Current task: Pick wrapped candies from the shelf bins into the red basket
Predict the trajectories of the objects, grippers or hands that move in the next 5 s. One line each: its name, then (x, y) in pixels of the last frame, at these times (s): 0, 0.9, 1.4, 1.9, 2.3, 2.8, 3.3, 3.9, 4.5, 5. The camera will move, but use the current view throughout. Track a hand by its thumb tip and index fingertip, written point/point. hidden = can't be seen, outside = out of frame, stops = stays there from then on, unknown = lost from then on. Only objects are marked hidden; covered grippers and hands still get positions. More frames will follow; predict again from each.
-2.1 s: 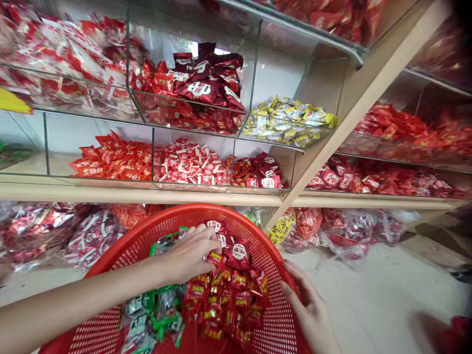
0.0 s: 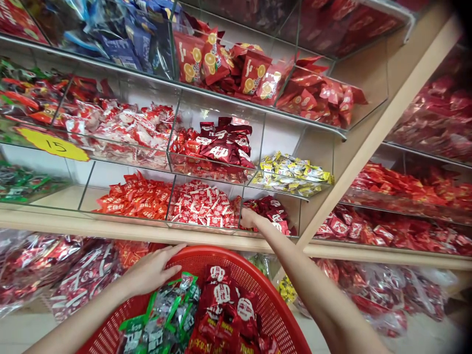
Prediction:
bunch of red candies with yellow lettering: hidden hidden hidden hidden hidden (251, 209) (260, 310) (238, 325) (251, 328) (253, 328)
left hand: (181, 265)/(185, 243) (181, 265)/(185, 243) (181, 266)/(185, 243) (181, 265)/(184, 243) (180, 264)/(185, 243) (180, 266)/(185, 243) (182, 266)/(188, 244) (222, 333)/(234, 318) (201, 338)/(211, 340) (200, 328)/(202, 322)

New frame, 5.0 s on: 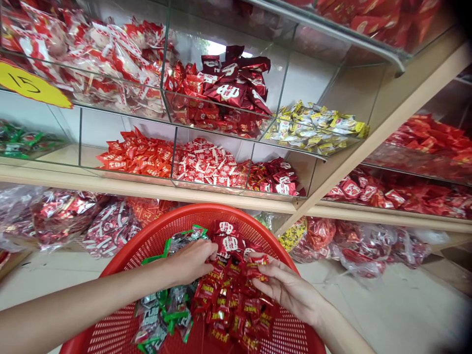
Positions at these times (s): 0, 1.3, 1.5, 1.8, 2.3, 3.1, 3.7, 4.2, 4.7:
bunch of red candies with yellow lettering: (256, 267) (279, 275) (275, 281) (274, 280) (288, 272) hidden hidden hidden (245, 331)
left hand: (209, 266)/(210, 262) (185, 227)/(184, 225) (185, 227)/(185, 225) (184, 226)/(184, 225) (184, 227)/(185, 226) stops
right hand: (261, 268)/(256, 257) (271, 277)/(272, 271) (264, 285)/(265, 278) (263, 287)/(263, 283) (276, 278)/(275, 275) (229, 347)/(228, 327) (211, 336)/(209, 336) outside (235, 314)/(232, 308)

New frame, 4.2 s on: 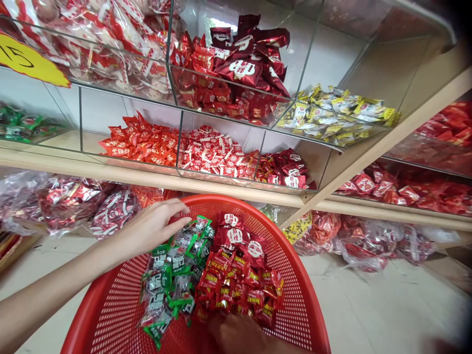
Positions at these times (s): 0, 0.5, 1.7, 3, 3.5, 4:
left hand: (190, 220)/(190, 218) (190, 220)/(190, 218) (185, 225)/(190, 220) (184, 228)/(188, 223) (185, 206)/(188, 200) (197, 210)/(196, 194)
right hand: (223, 341)/(215, 338) (242, 305)/(238, 298) (238, 309)/(232, 297) (232, 300)/(227, 294) (222, 306)/(226, 293) (282, 169)/(277, 169)

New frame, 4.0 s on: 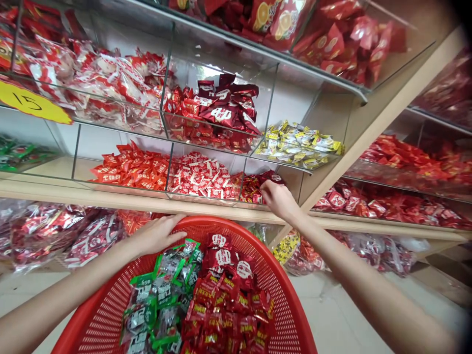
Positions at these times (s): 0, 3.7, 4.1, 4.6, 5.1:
bunch of red candies with yellow lettering: hidden hidden (241, 177) (255, 187) (248, 255)
left hand: (186, 233)/(186, 216) (185, 230)/(186, 215) (185, 230)/(185, 216) (186, 229)/(186, 215) (225, 232)/(220, 229)

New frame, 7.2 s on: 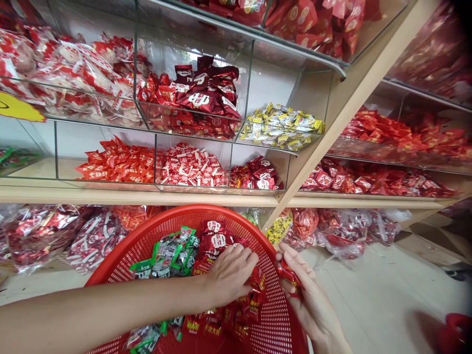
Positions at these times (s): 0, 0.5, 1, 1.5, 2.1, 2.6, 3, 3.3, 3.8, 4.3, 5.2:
bunch of red candies with yellow lettering: (288, 276) (280, 274) (262, 283) (270, 276) (262, 277) (255, 278) (250, 285) (249, 276) (257, 276) (260, 271) hidden
left hand: (251, 289)/(252, 268) (251, 275)/(257, 266) (252, 274)/(261, 272) (216, 261)/(216, 252) (222, 283)/(226, 282) (226, 274)/(225, 269) (243, 281)/(255, 270) (243, 268)/(248, 257) (262, 280)/(271, 269) (271, 277)/(266, 286) (260, 339)/(258, 331)
right hand: (285, 256)/(281, 244) (279, 256)/(276, 245) (257, 255)/(254, 252) (266, 252)/(262, 247) (263, 254)/(255, 249) (260, 261)/(248, 247) (259, 257)/(245, 248) (265, 255)/(250, 248) (276, 256)/(264, 241) (276, 265)/(275, 242) (313, 280)/(313, 269)

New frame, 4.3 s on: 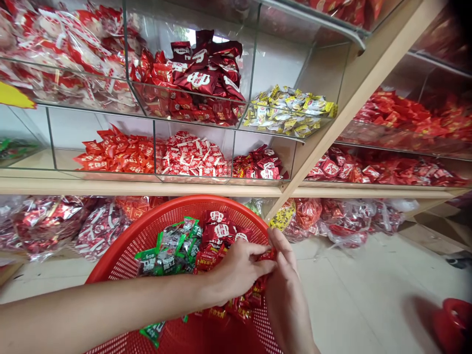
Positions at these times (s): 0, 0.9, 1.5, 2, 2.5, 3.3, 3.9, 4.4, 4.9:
left hand: (275, 265)/(271, 275) (263, 322)/(261, 315) (256, 326)/(250, 319) (230, 339)/(223, 332) (224, 319)/(226, 316) (164, 220)/(159, 205) (166, 223)/(159, 204) (164, 225)/(158, 204) (163, 227)/(158, 204)
right hand: (280, 254)/(279, 232) (317, 268)/(317, 258) (313, 269)/(307, 259) (313, 271)/(304, 259) (312, 270)/(303, 260) (242, 156)/(237, 152) (258, 148)/(255, 146) unknown

